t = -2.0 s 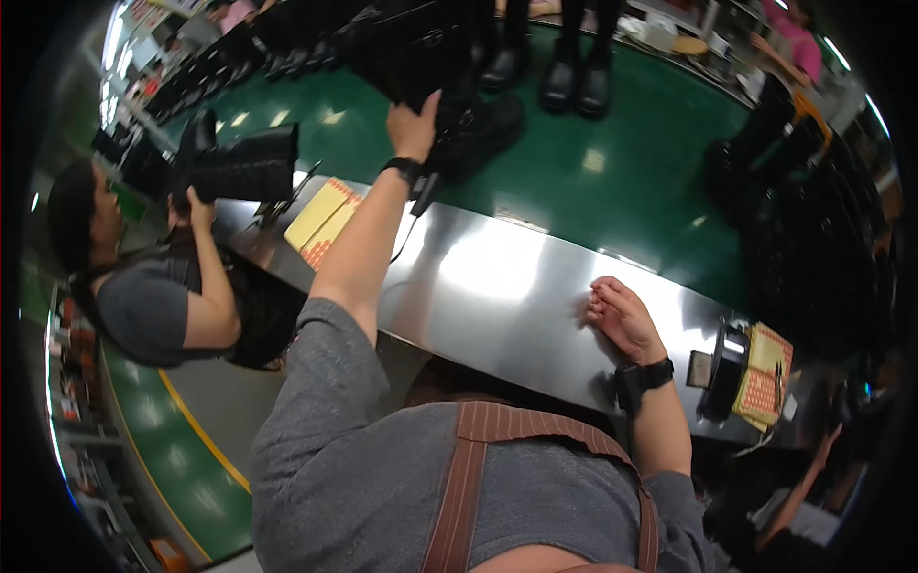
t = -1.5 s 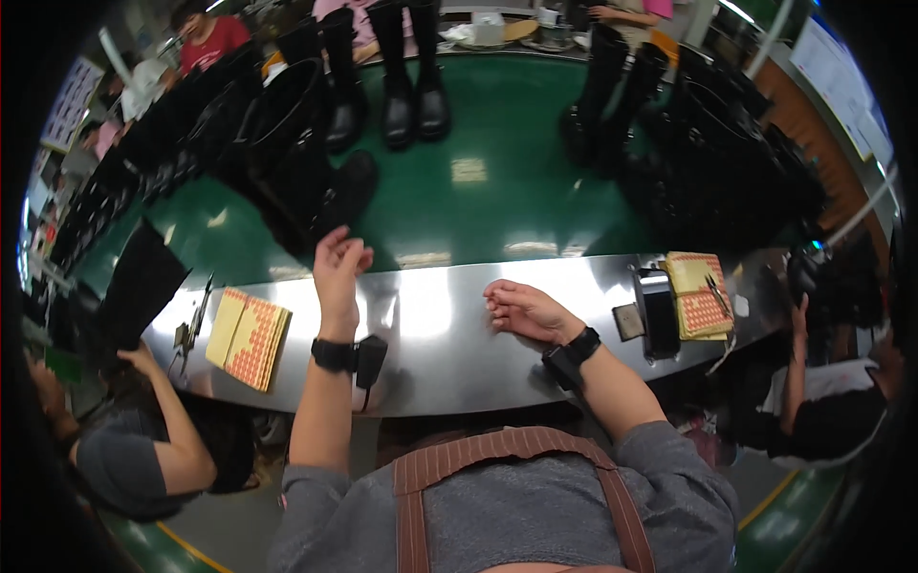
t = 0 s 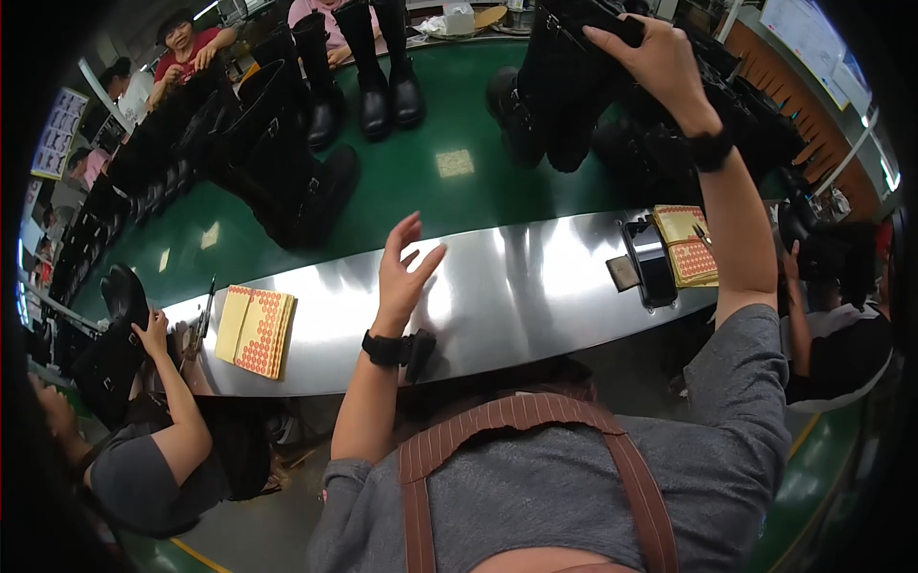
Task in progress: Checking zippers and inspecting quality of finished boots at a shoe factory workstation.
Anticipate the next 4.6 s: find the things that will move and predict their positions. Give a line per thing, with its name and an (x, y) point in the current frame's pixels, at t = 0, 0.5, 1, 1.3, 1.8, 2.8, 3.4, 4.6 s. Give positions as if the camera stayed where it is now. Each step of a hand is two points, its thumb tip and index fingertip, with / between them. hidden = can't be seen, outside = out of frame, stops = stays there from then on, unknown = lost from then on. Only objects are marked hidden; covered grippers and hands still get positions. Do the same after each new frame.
tall black quilted boot: (536, 83) (403, 197) (351, 244) (360, 245) (352, 245) (358, 245) (342, 250) (328, 270)
tall black quilted boot: (581, 86) (540, 192) (559, 194) (571, 203) (568, 197) (568, 202) (579, 206) (586, 214)
left hand: (444, 251)/(413, 215) (460, 266)/(417, 220) (419, 303)/(417, 282) (414, 317)/(389, 277) (268, 185)/(261, 139) (260, 204)/(257, 145) (404, 359)/(374, 306) (435, 279)/(426, 257)
right hand: (594, 36)/(614, 36) (594, 267)/(691, 139) (516, 273)/(525, 245) (530, 286)/(540, 252) (532, 281)/(537, 262) (584, 96)/(558, 101) (546, 319)/(543, 257) (495, 294)/(485, 262)

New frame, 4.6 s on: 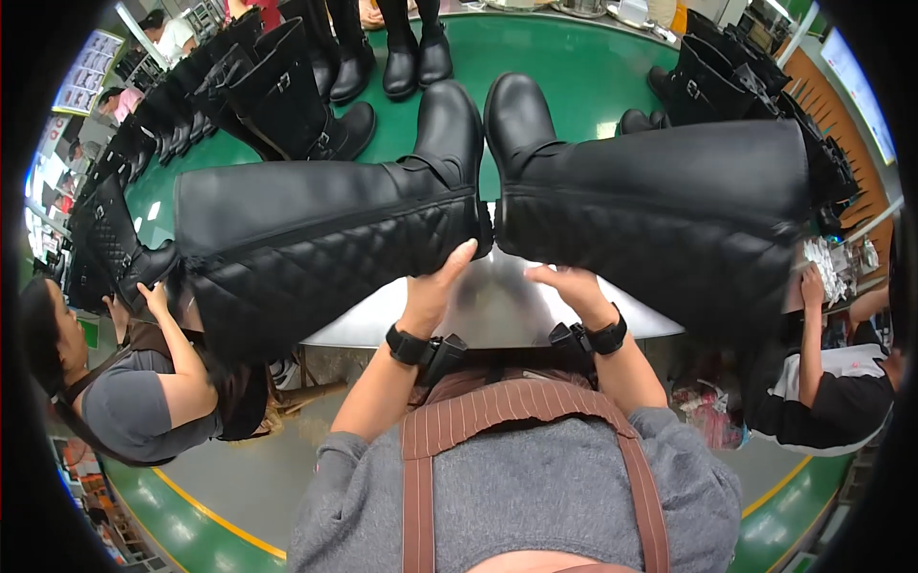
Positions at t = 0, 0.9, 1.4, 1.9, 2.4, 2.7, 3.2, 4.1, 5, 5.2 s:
tall black quilted boot: (359, 222) (533, 269) (431, 109) (431, 105) (426, 96) (427, 94) (459, 113) (550, 67) (554, 77) (530, 30)
tall black quilted boot: (631, 208) (611, 241) (522, 102) (525, 97) (523, 92) (524, 87) (562, 120) (547, 203) (508, 81) (493, 28)
left hand: (469, 247)/(463, 223) (431, 180)/(476, 180) (402, 177)/(435, 161) (400, 175)/(425, 167) (402, 183)/(422, 168) (404, 184)/(422, 171) (411, 180)/(448, 158) (493, 271)/(486, 181) (402, 190)/(421, 187) (416, 194)/(433, 193)
right hand: (527, 272)/(522, 238) (564, 169)/(520, 170) (562, 170)/(530, 162) (564, 166)/(540, 161) (561, 172)/(536, 165) (563, 174)/(539, 167) (522, 220)/(550, 157) (556, 251)/(577, 168) outside outside

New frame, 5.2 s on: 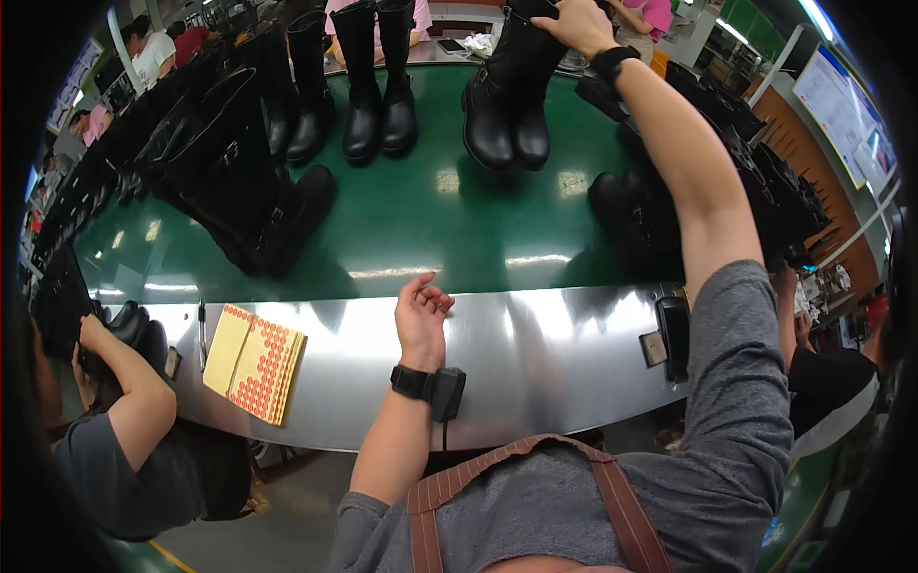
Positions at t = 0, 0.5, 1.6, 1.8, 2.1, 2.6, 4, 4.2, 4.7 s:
tall black quilted boot: (535, 93) (511, 82) (499, 92) stops
tall black quilted boot: (499, 89) (472, 81) (471, 84) (464, 91) (463, 99) stops
tall black quilted boot: (360, 86) (360, 86) (360, 86) (360, 86) (360, 86) (360, 86) (360, 86) (384, 88) (371, 96)
left hand: (414, 279)/(431, 276) (429, 286)/(437, 281) (449, 295)/(453, 290) (448, 295)/(452, 290) (447, 292)/(451, 287) (452, 291)/(455, 288) (353, 177)/(341, 158) (350, 172)/(346, 147) (349, 157)/(354, 140)
right hand: (536, 24)/(562, 19) (507, 72)/(516, 37) (457, 142)/(467, 113) (457, 151)/(461, 126) (478, 166)/(485, 163) (466, 154)/(478, 144) (537, 288)/(530, 302) (539, 297)/(532, 309) (542, 302)/(535, 312)

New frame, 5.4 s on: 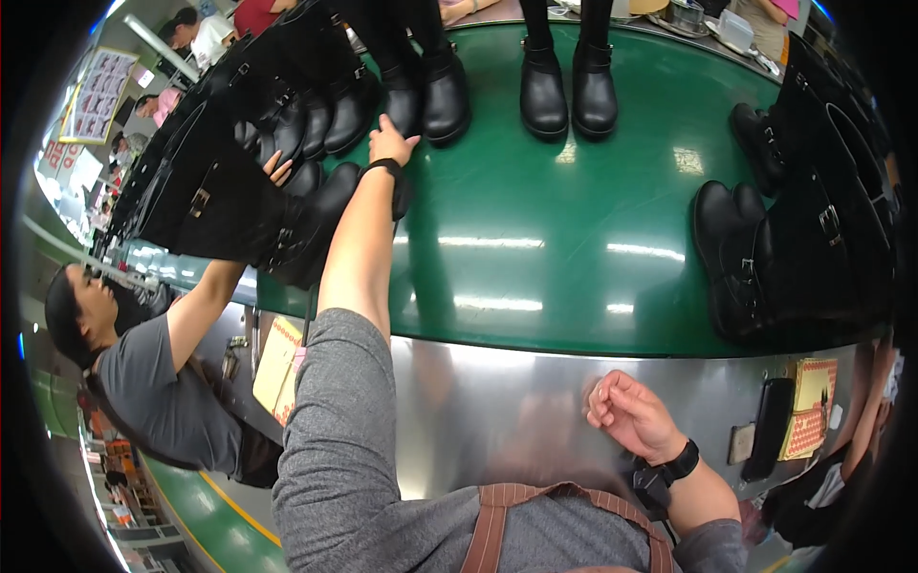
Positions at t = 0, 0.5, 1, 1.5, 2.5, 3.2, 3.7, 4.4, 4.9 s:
tall black quilted boot: (397, 69) (389, 84) (388, 86) (387, 91) (363, 304) (499, 497) (531, 479) (530, 486) (300, 366)
small brown rubber block: (742, 443) (742, 443) (742, 443) (742, 443) (742, 443) (701, 456) (570, 506) (591, 496) (645, 478)
left hand: (418, 140)/(380, 115) (408, 153)/(366, 131) (401, 147)/(357, 130) (402, 145)/(355, 131) (424, 333)/(426, 331) (544, 520)/(514, 454) (549, 513)/(509, 441) (551, 513)/(505, 437) (454, 456)/(420, 397)
right hand: (614, 389)/(607, 396) (614, 390)/(607, 398) (617, 390)/(609, 397) (618, 391)/(612, 397) (565, 466)/(566, 457) (713, 452)/(706, 437) (558, 499)/(574, 490) (568, 498)/(584, 490) (638, 475)/(651, 464)

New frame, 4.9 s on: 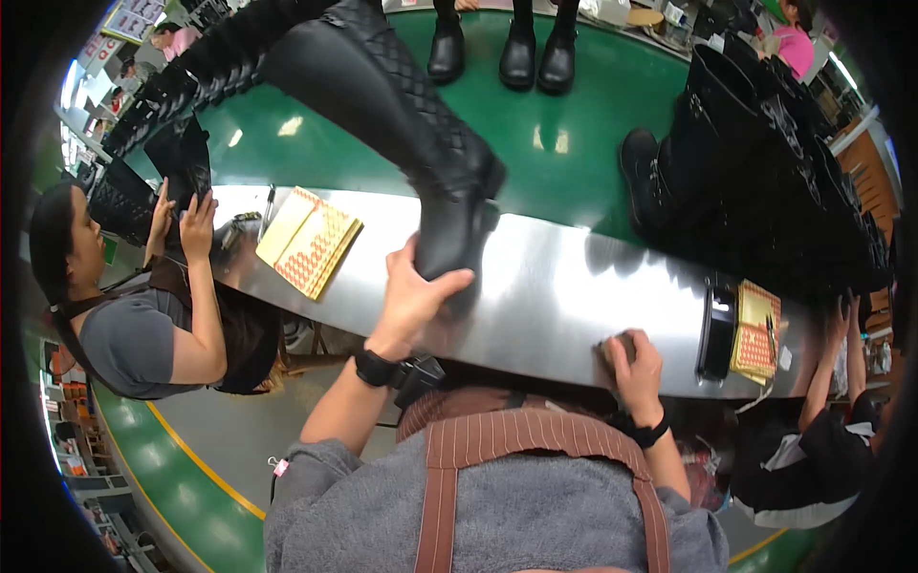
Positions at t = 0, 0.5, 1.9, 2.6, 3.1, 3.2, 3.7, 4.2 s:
tall black quilted boot: (409, 129) (378, 22) (398, 17) (398, 17) (398, 17) (398, 17) hidden hidden
small brown rubber block: (617, 350) (613, 362) (653, 318) (674, 326) stops
pair of black buckled boots: (688, 165) (688, 165) (688, 165) (688, 165) (700, 137) (700, 126) (473, 47) (432, 53)
left hand: (468, 275)/(439, 240) (410, 74)/(368, 67) (504, 227)/(515, 233) (499, 225)/(516, 227) (704, 208)/(680, 153) (705, 182)/(680, 138) (484, 69)/(459, 71) (439, 117)/(420, 106)
right hand: (611, 342)/(621, 335) (609, 356)/(620, 351) (645, 331)/(649, 310) (587, 344)/(600, 355) (588, 343)/(599, 354) (588, 343)/(600, 355) (590, 344)/(601, 358) (631, 266)/(640, 264)

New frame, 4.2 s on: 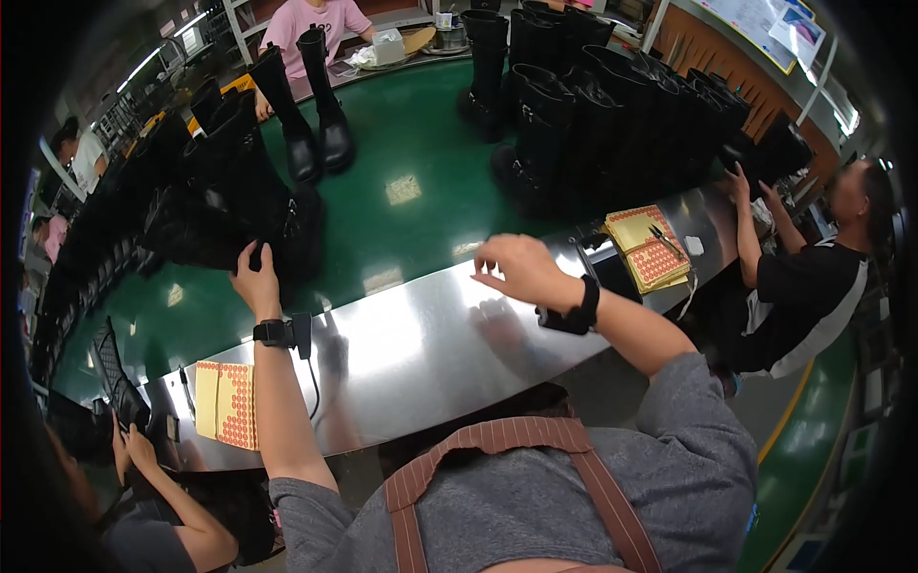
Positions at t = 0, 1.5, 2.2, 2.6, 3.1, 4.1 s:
pair of black buckled boots: (237, 193) (241, 275) stops
tall black quilted boot: hidden (342, 307) (334, 350) (336, 354) (314, 357) (306, 323)
tall black quilted boot: hidden (498, 253) (501, 289) (504, 293) (527, 276) (515, 250)
left hand: (268, 247)/(251, 243) (418, 364)/(401, 346) (373, 372)/(395, 345) (376, 385)/(399, 349) (378, 382)/(389, 355) (477, 333)/(472, 344)
right hand: (479, 281)/(487, 274) (476, 348)/(478, 298) (501, 315)/(474, 309) (505, 337)/(471, 323) (506, 330)/(493, 328) (500, 346)/(494, 322)

